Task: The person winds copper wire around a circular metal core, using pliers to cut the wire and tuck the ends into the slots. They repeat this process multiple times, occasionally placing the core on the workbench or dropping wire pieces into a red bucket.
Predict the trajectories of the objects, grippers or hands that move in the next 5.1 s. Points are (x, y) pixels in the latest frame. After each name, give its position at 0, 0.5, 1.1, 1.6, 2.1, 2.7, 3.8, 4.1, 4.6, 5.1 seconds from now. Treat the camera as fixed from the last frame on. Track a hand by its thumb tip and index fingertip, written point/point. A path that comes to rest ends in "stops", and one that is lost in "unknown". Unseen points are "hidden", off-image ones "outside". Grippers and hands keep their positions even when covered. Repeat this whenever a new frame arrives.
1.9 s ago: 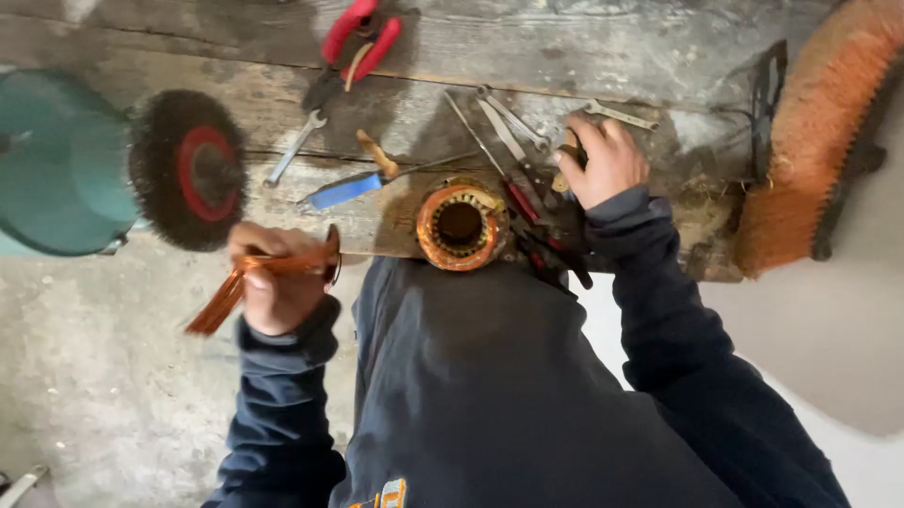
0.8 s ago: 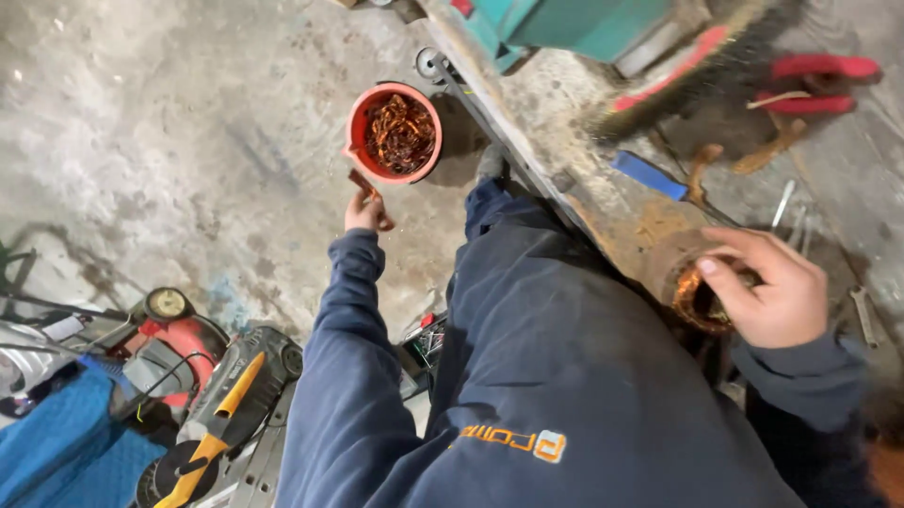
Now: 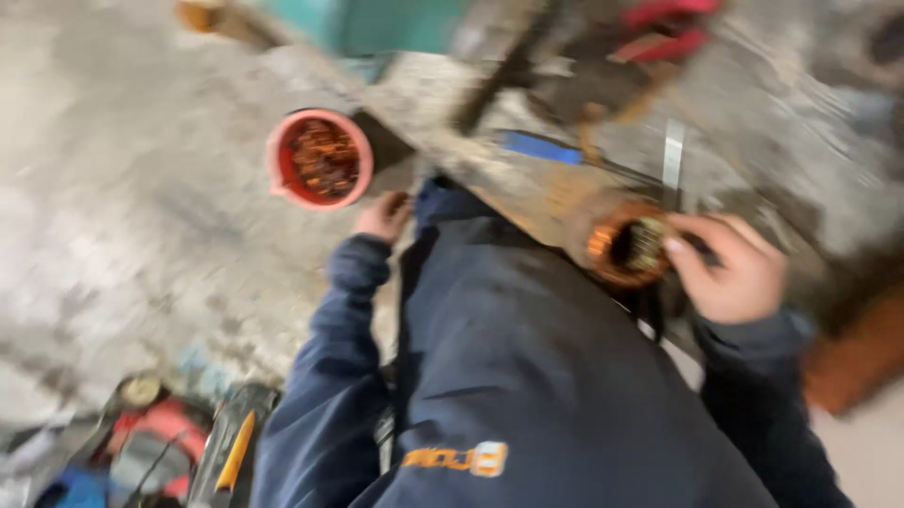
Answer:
round metal stator core with copper windings: (626, 244) (617, 269) (608, 284) (616, 290) (618, 293) (623, 282) (630, 286) (638, 289) (638, 285) (632, 282)
copper wire bundle: hidden hidden hidden hidden (693, 285) (704, 343) (698, 337) (684, 347) (723, 399) outside
left hand: (409, 207)/(403, 197) (618, 280)/(639, 234) (693, 276)/(704, 255) (716, 256)/(705, 257) (699, 263)/(684, 264) (700, 249)/(691, 253) (645, 321)/(702, 300) (650, 326)/(709, 296) (642, 331)/(707, 292) (633, 327)/(698, 288)
right hand: (672, 239)/(681, 221) (667, 295)/(688, 300) (659, 291)/(670, 314) (674, 281)/(690, 293) (688, 291)/(707, 301) (692, 350)/(721, 390) (687, 364)/(672, 338) (682, 368)/(656, 360) (735, 423)/(691, 425) outside

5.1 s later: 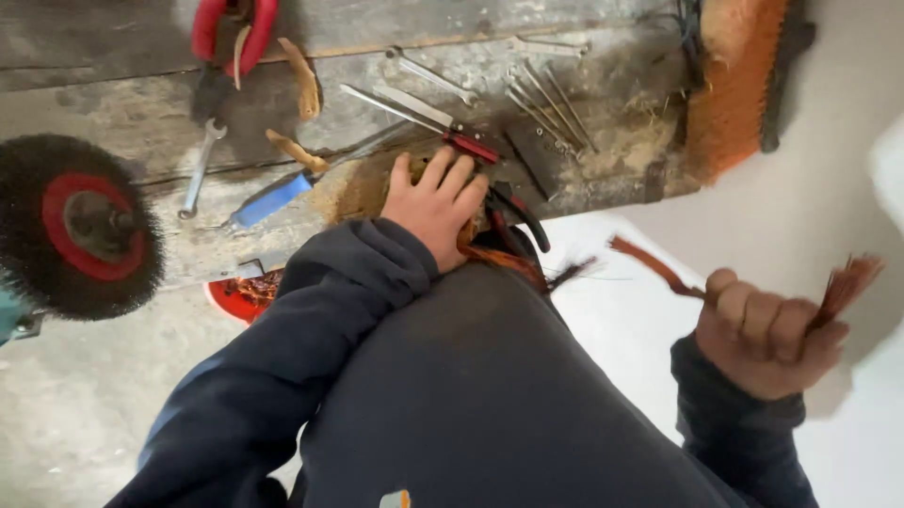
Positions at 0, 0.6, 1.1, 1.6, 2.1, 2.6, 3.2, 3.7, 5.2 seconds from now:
copper wire bundle: (749, 303) (594, 294) (403, 253) (393, 261) (389, 225) (397, 267) (383, 265) (368, 215) (416, 296)
short tan insulation strip: hidden hidden (425, 232) (419, 246) (695, 229) (311, 80) stops
left hand: (466, 253)/(483, 177) (487, 296)/(479, 249) (388, 281)/(350, 248) (376, 293)/(369, 261) (366, 269)/(356, 250) (357, 284)/(363, 260) (391, 272)/(389, 218) (443, 242)/(347, 131) (395, 304)/(384, 300)
right hand: (834, 325)/(809, 290) (610, 372)/(575, 354) (462, 309)/(463, 296) (403, 269)/(394, 261) (693, 247)/(667, 222) (462, 266)/(395, 196) (372, 328)/(420, 276) (363, 293)/(356, 204) (428, 294)/(435, 281)

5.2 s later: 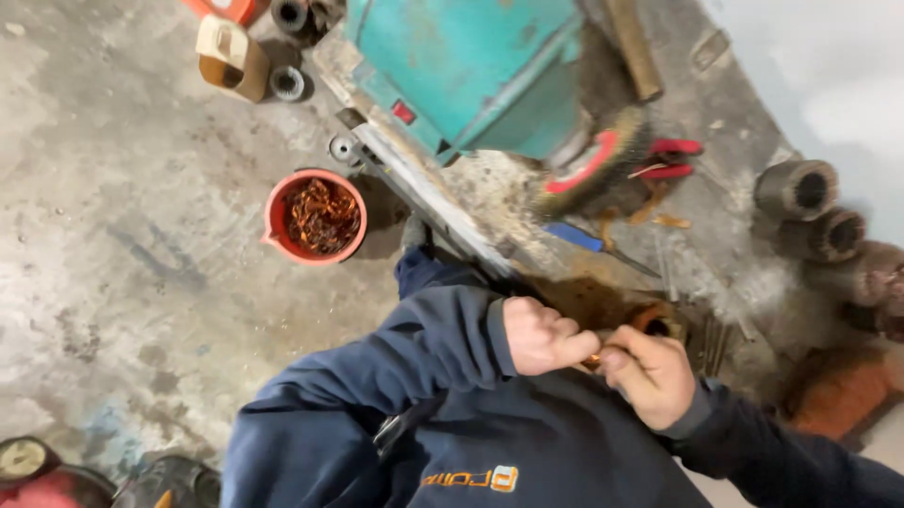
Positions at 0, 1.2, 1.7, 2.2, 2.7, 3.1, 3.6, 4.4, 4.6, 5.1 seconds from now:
round metal stator core with copper windings: (651, 325) (651, 325) (651, 325) (651, 325) (634, 305) (616, 297) (597, 291) (673, 270) stops
copper wire bundle: (595, 358) (513, 337) (327, 242) hidden hidden hidden hidden hidden hidden hidden
copper wire bundle: outside outside outside outside outside (782, 350) (767, 342) outside outside outside
left hand: (577, 349)/(576, 340) (493, 342)/(486, 330) (340, 248)/(325, 236) (423, 273)/(417, 267) (645, 306)/(643, 294) (638, 304)/(624, 290) (619, 300)/(611, 288) (660, 359)/(658, 332) (662, 347)/(643, 326) (647, 278)/(626, 296)
right hand: (602, 365)/(603, 361) (524, 317)/(525, 351) (551, 357)/(541, 341) (708, 403)/(714, 386) (616, 356)/(637, 341) (592, 339)/(595, 340) (591, 363)/(591, 362) (650, 368)/(665, 369) (665, 371)/(682, 372) (685, 325)/(675, 311)

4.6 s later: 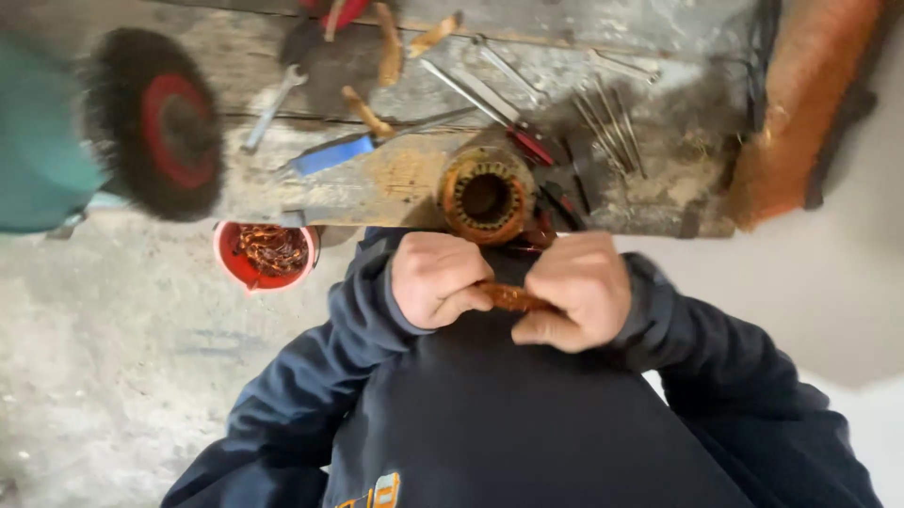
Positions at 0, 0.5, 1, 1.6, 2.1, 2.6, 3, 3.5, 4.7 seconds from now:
round metal stator core with copper windings: (486, 196) (486, 196) (486, 196) (486, 196) (486, 196) (486, 196) (486, 196) (486, 196) (507, 156)
copper wire bundle: (508, 296) (466, 256) (455, 231) (433, 214) (449, 241) (428, 240) (382, 225) (459, 221) hidden
left hand: (495, 308)/(481, 280) (416, 259)/(456, 249) (481, 292)/(495, 228) (461, 262)/(462, 256) (459, 257)/(445, 246) (376, 241)/(359, 241) (395, 237)/(384, 219) (417, 256)/(401, 250) (392, 205)/(386, 195)
right hand: (512, 332)/(550, 303) (469, 298)/(486, 254) (468, 279)/(469, 218) (431, 279)/(424, 183) (444, 225)/(441, 205) (436, 273)/(463, 256) (379, 292)/(356, 215) (463, 201)/(487, 220) (566, 171)/(569, 146)

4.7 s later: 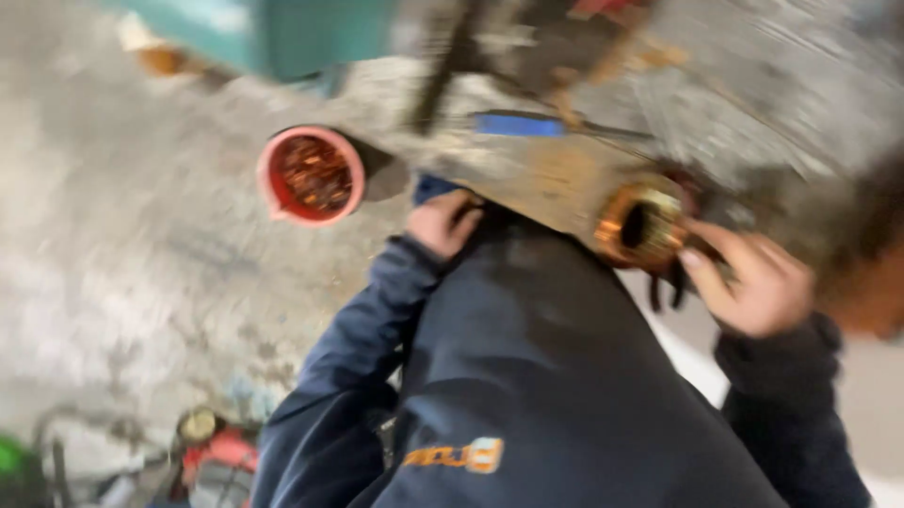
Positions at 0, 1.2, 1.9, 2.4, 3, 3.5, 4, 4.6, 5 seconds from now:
round metal stator core with copper windings: (643, 223) (678, 238) (675, 234) (654, 243) (644, 239) (651, 223) (650, 221) (627, 227) (641, 227)
copper wire bundle: hidden hidden hidden hidden (677, 232) (710, 225) (676, 266) (696, 254) (710, 286)
left hand: (473, 214)/(469, 202) (616, 280)/(660, 189) (616, 271)/(649, 180) (726, 198)/(710, 200) (686, 211)/(684, 211) (677, 172)/(683, 176) (677, 175)/(677, 167) (693, 215)/(660, 205) (700, 188)/(665, 188)
right hand: (684, 253)/(695, 231) (626, 274)/(680, 193) (632, 276)/(672, 206) (651, 233)/(674, 246) (667, 242)/(689, 261) (697, 243)/(727, 250) (655, 294)/(686, 286) (708, 283)/(664, 294) (712, 307)/(686, 320)

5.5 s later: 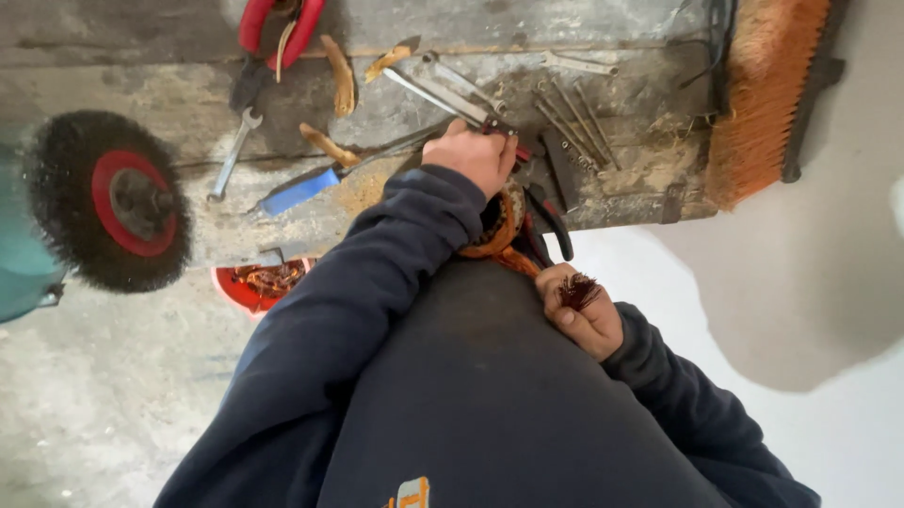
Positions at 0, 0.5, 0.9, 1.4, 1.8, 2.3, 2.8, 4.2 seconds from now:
copper wire bundle: (558, 282) (553, 304) (552, 317) (649, 322) (522, 282) (386, 307) (400, 261) (422, 289)
left hand: (514, 145)/(492, 161) (515, 142)/(493, 156) (509, 145)/(487, 154) (502, 174)/(487, 162) (406, 304)/(405, 228) (308, 298)/(327, 264) (371, 260)/(381, 244) (433, 288)/(402, 279)
right hand: (559, 314)/(556, 321) (549, 335)/(546, 335) (576, 377)/(570, 378) (743, 347)/(694, 370) (655, 258)/(616, 304) (454, 303)/(462, 328) (455, 281)/(435, 262) (425, 259)/(428, 249)

